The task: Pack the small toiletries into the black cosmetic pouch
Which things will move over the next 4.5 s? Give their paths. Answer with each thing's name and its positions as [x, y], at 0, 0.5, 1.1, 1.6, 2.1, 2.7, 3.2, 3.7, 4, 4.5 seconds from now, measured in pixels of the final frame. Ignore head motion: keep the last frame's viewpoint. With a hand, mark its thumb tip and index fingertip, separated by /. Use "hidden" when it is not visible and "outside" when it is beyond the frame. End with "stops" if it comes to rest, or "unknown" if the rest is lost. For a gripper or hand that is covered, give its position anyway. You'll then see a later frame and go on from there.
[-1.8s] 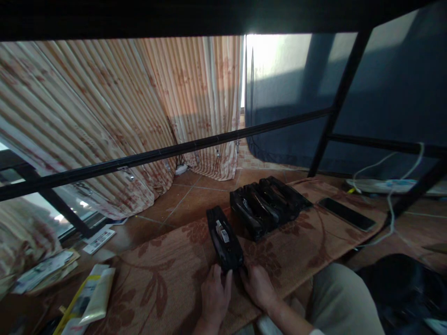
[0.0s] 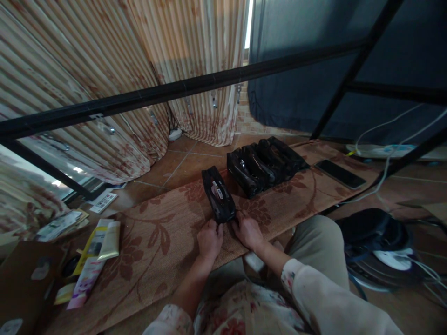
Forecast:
black mesh cosmetic pouch: [218, 195] [218, 194] [218, 195] [218, 195] [217, 195] [224, 194] [213, 210] stops
left hand: [219, 226]/[217, 227] [220, 225]/[218, 227] [219, 225]/[218, 228] [219, 225]/[218, 228] [219, 226]/[218, 227] [215, 227]/[216, 235] [222, 241]/[225, 248] [228, 232]/[219, 217] [226, 231]/[221, 216] [222, 237]/[217, 220]
right hand: [234, 221]/[235, 220] [236, 220]/[235, 218] [237, 220]/[235, 218] [237, 219]/[235, 219] [236, 221]/[234, 220] [234, 223]/[235, 221] [233, 230]/[234, 229] [238, 222]/[235, 220] [239, 221]/[235, 219] [238, 219]/[235, 214]

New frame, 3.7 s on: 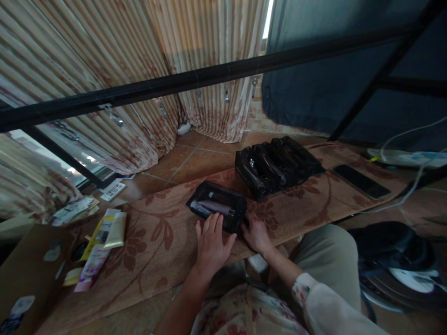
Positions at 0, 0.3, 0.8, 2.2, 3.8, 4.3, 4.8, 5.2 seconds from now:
black mesh cosmetic pouch: [217, 206] [218, 206] [217, 206] [216, 207] [194, 228] [206, 220] [196, 228] [201, 226]
left hand: [232, 234]/[224, 217] [230, 232]/[226, 216] [225, 238]/[222, 220] [212, 222]/[208, 214] unknown
right hand: [243, 224]/[240, 221] [244, 223]/[240, 221] [243, 220]/[241, 215] [244, 211]/[243, 205] [222, 233]/[223, 237] [224, 237]/[219, 223] [218, 251]/[213, 230] [218, 256]/[210, 238]

